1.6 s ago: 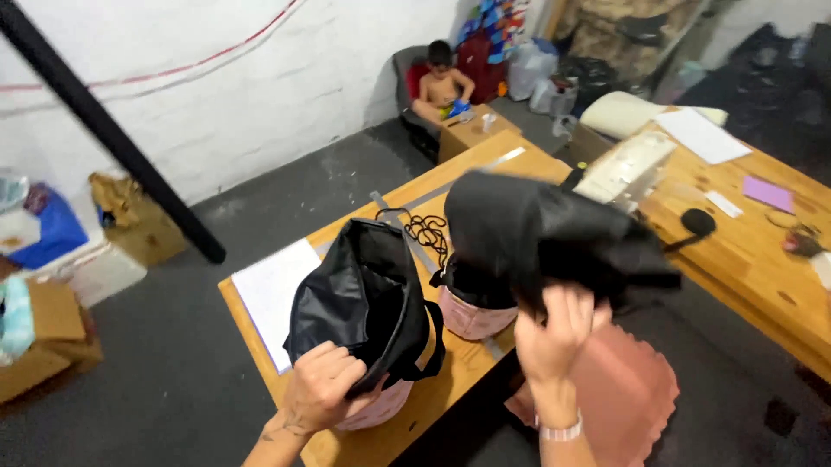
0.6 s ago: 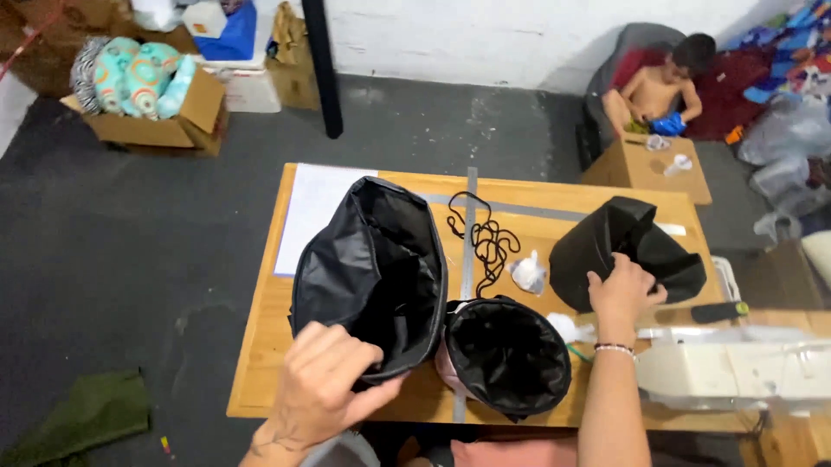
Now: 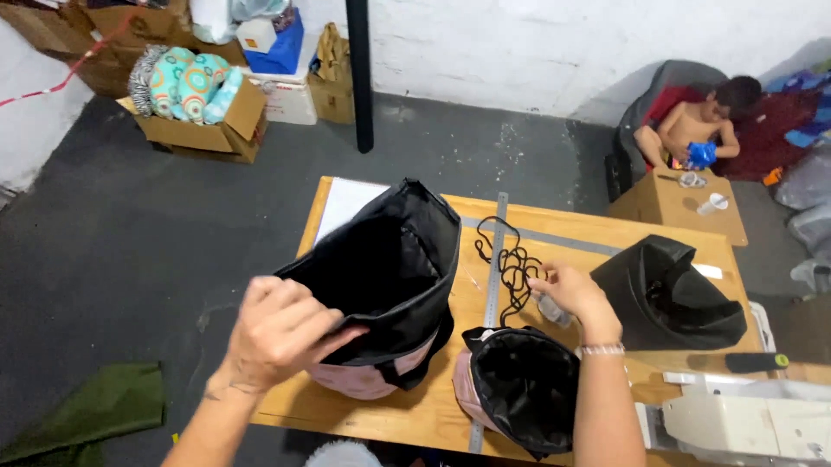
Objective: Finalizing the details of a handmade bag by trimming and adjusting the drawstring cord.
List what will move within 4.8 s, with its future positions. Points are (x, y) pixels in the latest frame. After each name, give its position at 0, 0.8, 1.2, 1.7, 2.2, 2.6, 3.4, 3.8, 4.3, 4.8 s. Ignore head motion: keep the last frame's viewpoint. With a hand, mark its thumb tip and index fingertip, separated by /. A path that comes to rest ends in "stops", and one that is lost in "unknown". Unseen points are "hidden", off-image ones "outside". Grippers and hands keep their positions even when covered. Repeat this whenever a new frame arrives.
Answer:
large pink bag with black top: (377, 292) (316, 322) stops
small pink bag with black lining: (519, 392) (492, 379) (525, 376) (451, 227) (447, 237) (459, 256) stops
black drawstring cord: (513, 269) (513, 269) (517, 272) (525, 282) (523, 280) (547, 304) (582, 369) (584, 403) (585, 419) (597, 429)
left hand: (365, 319)/(333, 320) (509, 445)/(527, 430) (511, 389)/(507, 392) (451, 285)/(469, 255) (450, 284)/(461, 249) (524, 318)/(522, 297) (591, 386)/(596, 380) (593, 414)/(596, 406) (584, 421)/(584, 406) (556, 408)/(555, 401)
right hand: (529, 280)/(542, 271) (447, 290)/(445, 277) (492, 250)/(492, 254) (519, 291)/(523, 293) (514, 283)/(513, 277) (561, 304)/(556, 298) (648, 413)/(621, 404) (633, 427)/(618, 414) (620, 438)/(612, 429) (622, 458)/(607, 446)

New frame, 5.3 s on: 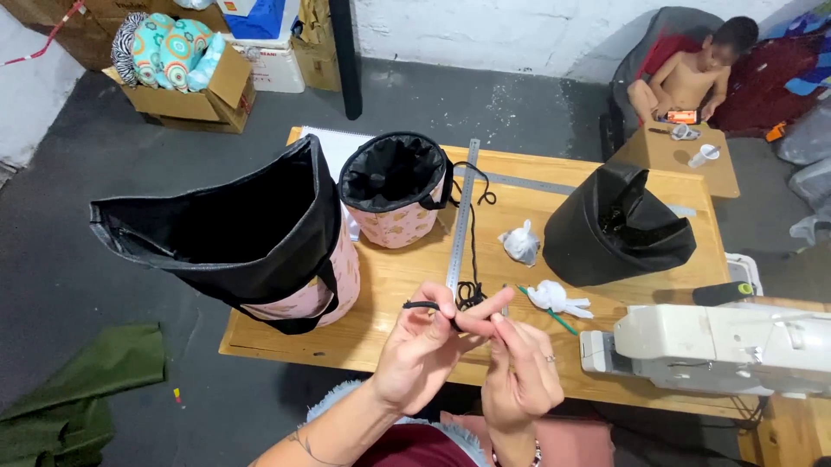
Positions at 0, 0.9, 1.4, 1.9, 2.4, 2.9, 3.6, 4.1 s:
large pink bag with black top: (247, 236) (247, 236) (247, 236) (280, 225) (279, 202) (299, 217) (303, 221) (305, 222)
black drawstring cord: (465, 296) (457, 296) (433, 312) (348, 227) (334, 278) hidden hidden hidden
left hand: (446, 316)/(447, 320) (452, 312)/(460, 320) (390, 323)/(388, 299) (193, 259)/(187, 256) (214, 260)/(212, 256) (245, 277)/(253, 278) stops
right hand: (497, 334)/(498, 319) (486, 317)/(485, 316) (519, 272)/(520, 271) (234, 280)/(224, 281) (366, 212)/(351, 204) (281, 278)/(273, 280) (281, 277)/(273, 279) (286, 283)/(275, 281)

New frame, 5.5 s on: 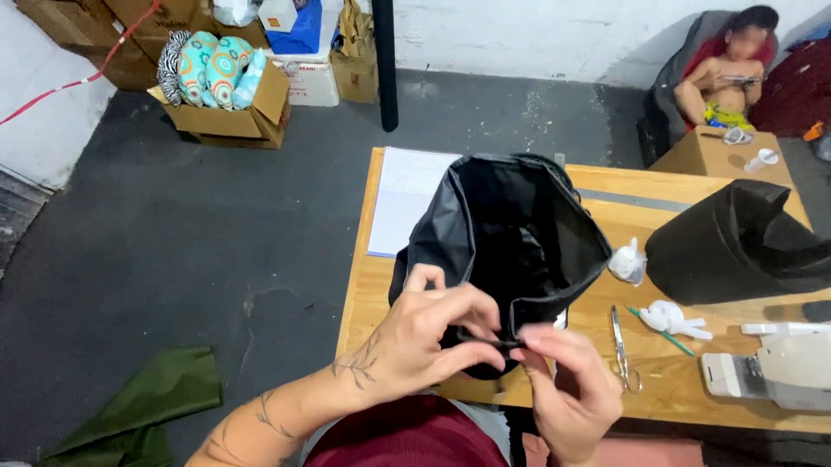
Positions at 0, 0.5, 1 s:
large pink bag with black top: (500, 259) (491, 274) (486, 271)
left hand: (506, 362)/(487, 330) (477, 338)/(450, 329) (484, 348)/(488, 350)
right hand: (520, 348)/(527, 340) (512, 346)/(508, 338) (490, 365)/(502, 343)

